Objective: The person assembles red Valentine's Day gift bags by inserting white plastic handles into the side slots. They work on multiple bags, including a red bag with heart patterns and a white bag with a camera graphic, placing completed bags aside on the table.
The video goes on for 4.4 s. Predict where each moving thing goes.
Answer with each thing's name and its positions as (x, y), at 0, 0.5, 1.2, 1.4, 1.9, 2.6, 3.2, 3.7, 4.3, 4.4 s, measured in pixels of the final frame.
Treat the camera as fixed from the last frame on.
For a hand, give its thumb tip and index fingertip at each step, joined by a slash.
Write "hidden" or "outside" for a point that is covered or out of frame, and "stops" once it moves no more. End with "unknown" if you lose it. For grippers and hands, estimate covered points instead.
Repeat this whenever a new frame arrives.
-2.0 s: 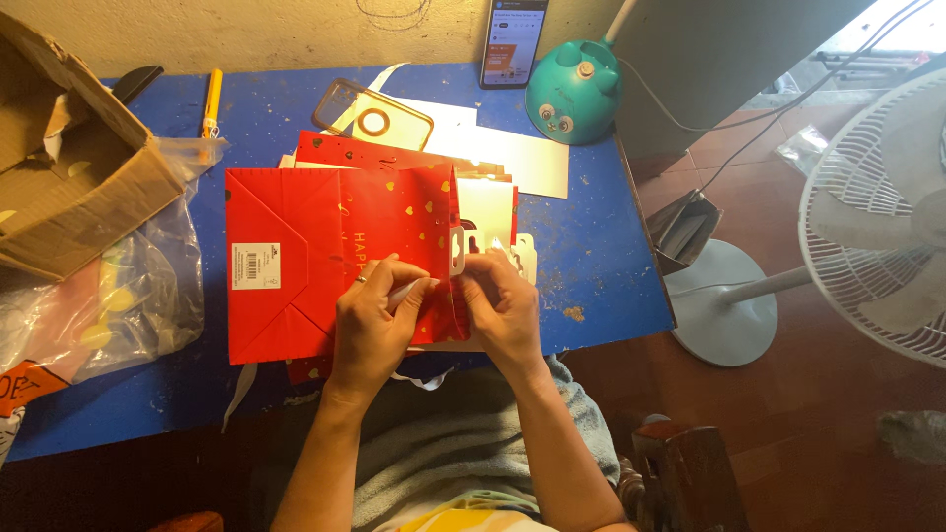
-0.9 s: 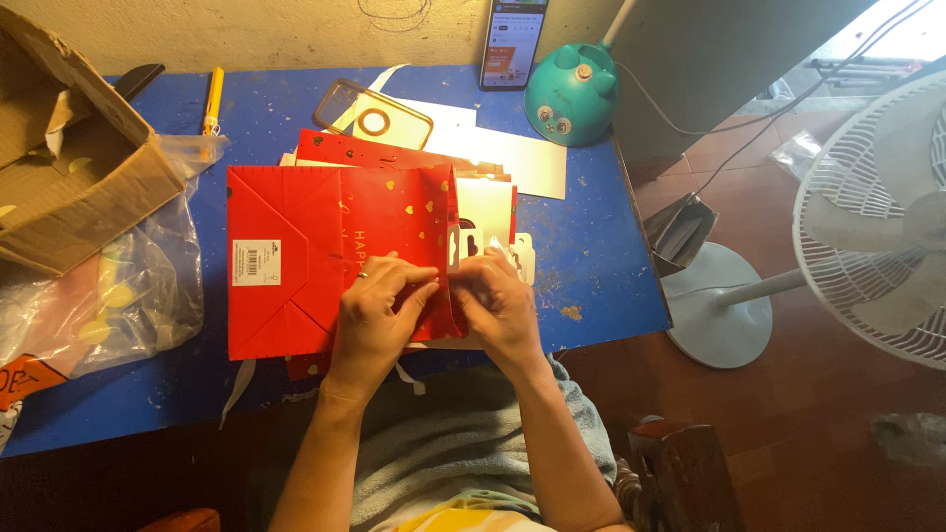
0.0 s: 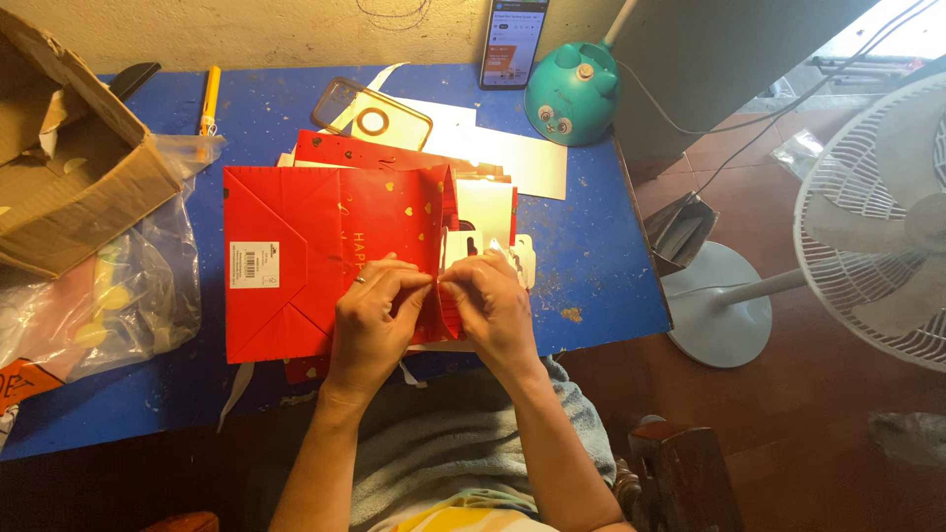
white ribbon handle: (411, 375) (410, 367) (306, 401) (205, 372) (235, 305) (219, 238) stops
left hand: (430, 284)/(425, 277) (421, 276)/(412, 271) (325, 331)/(310, 325) (236, 336)/(225, 327) (249, 319)/(242, 303) (352, 278)/(340, 244) (330, 285)/(328, 250) (328, 286)/(325, 254) (386, 290)/(387, 261) (386, 290)/(387, 261)
right hand: (448, 284)/(449, 277) (450, 277)/(450, 272) (331, 338)/(313, 320) (275, 256)/(257, 258) (211, 191)/(201, 145) (368, 241)/(372, 228) (343, 251)/(350, 244) (367, 246)/(377, 235) (622, 92)/(623, 94) (620, 83)/(623, 85)

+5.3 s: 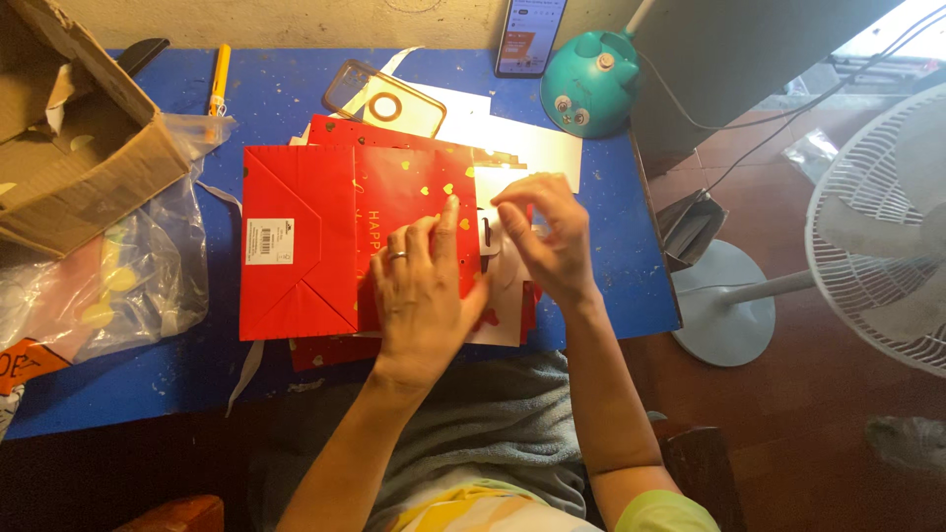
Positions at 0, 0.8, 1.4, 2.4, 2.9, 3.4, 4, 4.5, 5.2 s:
red Valentine's gift bag with gold hearts: (359, 239) (356, 212) (410, 153) (393, 177) (364, 181) (362, 188) (371, 187) (385, 250) (393, 247)
rectangular cardboard insert: hidden hidden hidden hidden (656, 208) (564, 167) (569, 179) stops
left hand: (488, 278)/(450, 200) (416, 263)/(409, 249) (290, 78)/(320, 64) (301, 151)/(313, 129) (404, 345)/(392, 267) (527, 379)/(533, 349) (294, 121)/(166, 35) (333, 202)/(311, 143) (393, 240)/(328, 165)
right hand: (501, 209)/(501, 205) (428, 288)/(430, 275) (382, 218)/(382, 206) (510, 275)/(512, 264) (646, 249)/(647, 254) (581, 182)/(549, 182) (465, 74)/(485, 31) (476, 169)/(454, 119) (453, 223)/(467, 157)

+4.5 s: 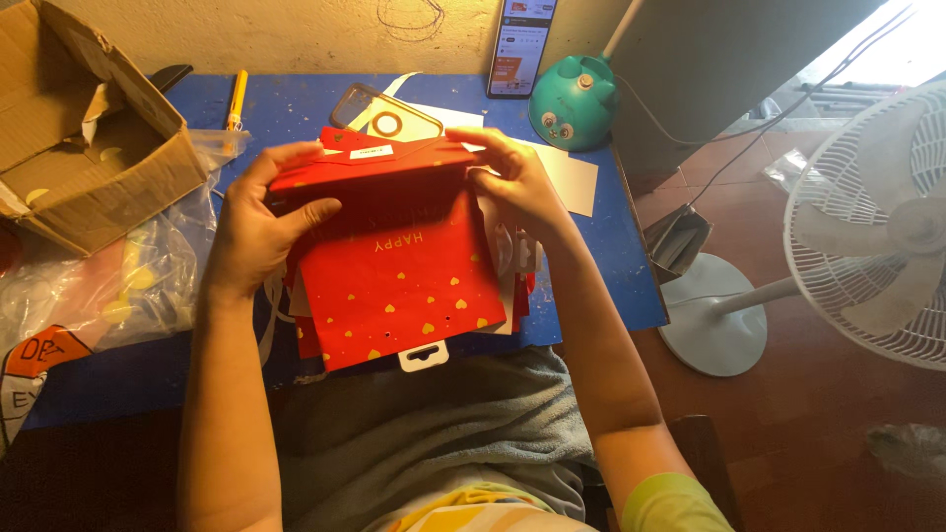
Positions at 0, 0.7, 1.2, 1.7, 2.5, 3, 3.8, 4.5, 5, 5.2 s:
red Valentine's gift bag with gold hearts: (387, 248) (395, 244) (469, 233) (624, 242) (593, 261) stops
white gift bag with camera graphic: (495, 273) (495, 273) (495, 273) (495, 273) (495, 273) (495, 273) (381, 248) stops
white ribbon handle: hidden hidden hidden (503, 247) (503, 247) (503, 247) (457, 226) (466, 242) (465, 247) (458, 250)
left hand: (340, 205)/(321, 152) (394, 243)/(334, 174) (468, 270)/(426, 194) (516, 326)/(471, 223) (490, 311)/(471, 280) (486, 288)/(467, 289) (454, 238)/(452, 206) (460, 243)/(455, 241) (451, 246)/(449, 245) (446, 247)/(444, 245)
right hand: (471, 177)/(450, 132) (450, 224)/(463, 164) (526, 202)/(540, 132) (686, 261)/(704, 239) (593, 243)/(593, 222) (508, 261)/(506, 239) (467, 231)/(469, 205) (498, 228)/(499, 200) (472, 239)/(466, 216) (457, 254)/(452, 224)

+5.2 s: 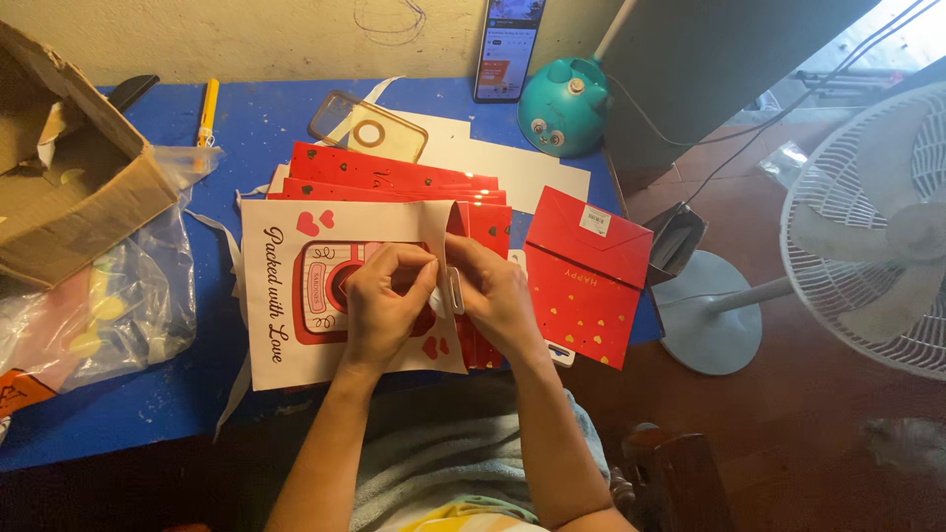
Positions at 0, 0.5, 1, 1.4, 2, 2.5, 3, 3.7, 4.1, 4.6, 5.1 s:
white ribbon handle: (438, 299) (435, 299) (432, 296) (410, 289) (418, 293) (418, 296) (408, 278) (412, 287) (414, 296) (411, 285) (410, 293)
left hand: (434, 264)/(431, 263) (428, 265)/(429, 263) (432, 254)/(431, 252) (410, 244)/(409, 240) (425, 251)/(423, 238) (415, 251)/(414, 251) (433, 255)/(424, 238) (407, 248)/(406, 246) (425, 250)/(423, 245) (429, 253)/(421, 233) (409, 242)/(409, 239)
right hand: (445, 272)/(439, 239) (444, 262)/(443, 259) (450, 252)/(447, 250) (430, 243)/(427, 229) (443, 239)/(429, 237) (439, 243)/(425, 237) (442, 246)/(430, 237) (432, 250)/(420, 238) (437, 251)/(425, 238) stops

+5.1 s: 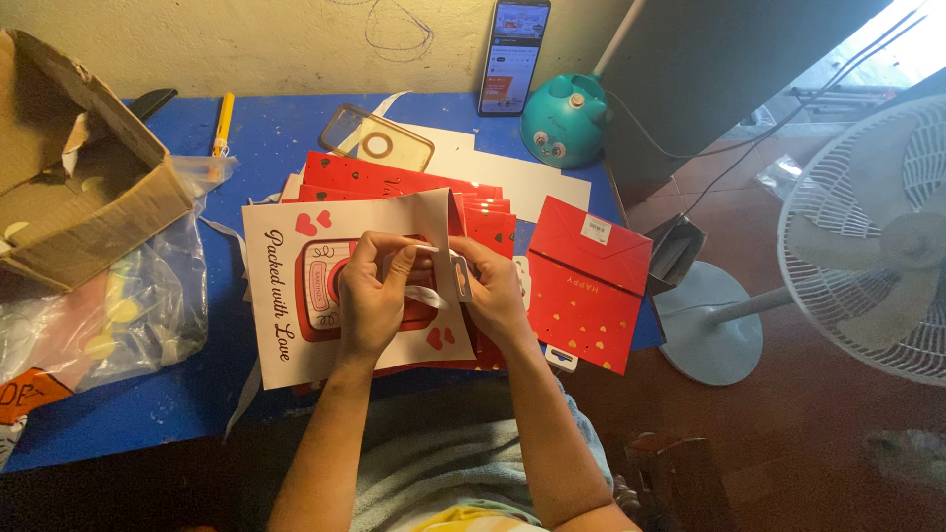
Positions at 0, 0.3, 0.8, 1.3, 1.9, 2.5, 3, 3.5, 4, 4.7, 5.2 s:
white ribbon handle: (421, 291) (422, 284) (412, 285) (406, 282) (405, 283) (410, 283) (404, 282) (401, 280) (370, 281) (315, 340) (509, 281)
left hand: (415, 248)/(415, 246) (436, 258)/(427, 247) (424, 251)/(412, 245) (425, 251)/(423, 250) (435, 254)/(430, 248) (439, 256)/(431, 246) (429, 251)/(420, 254) (425, 248)/(416, 250) (371, 232)/(376, 234) (462, 316)/(444, 276) (490, 330)/(454, 260)
right hand: (445, 257)/(435, 243) (448, 256)/(438, 240) (448, 259)/(439, 238) (457, 253)/(449, 245) (448, 259)/(444, 256) (453, 252)/(446, 250) (448, 251)/(439, 250) (445, 254)/(441, 252) (452, 319)/(432, 285) (455, 319)/(462, 327) (548, 251)/(531, 242)

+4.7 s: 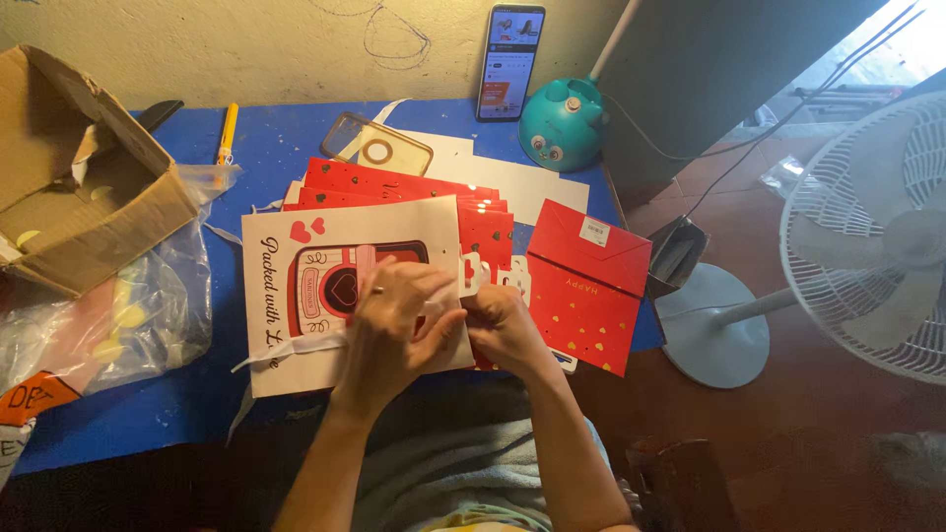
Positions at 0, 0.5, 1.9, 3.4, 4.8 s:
white gift bag with camera graphic: (358, 294) (359, 293) (347, 234) (377, 234) (366, 257)
white ribbon handle: (318, 344) (508, 284) hidden hidden (446, 311)
left hand: (461, 319)/(442, 279) (489, 332)/(453, 263) (428, 314)/(432, 282) (435, 316)/(428, 306) (437, 294)/(429, 292)
right hand: (456, 322)/(463, 330) (547, 253)/(530, 245) (419, 309)/(418, 296) (459, 284)/(452, 260) (448, 289)/(441, 282)

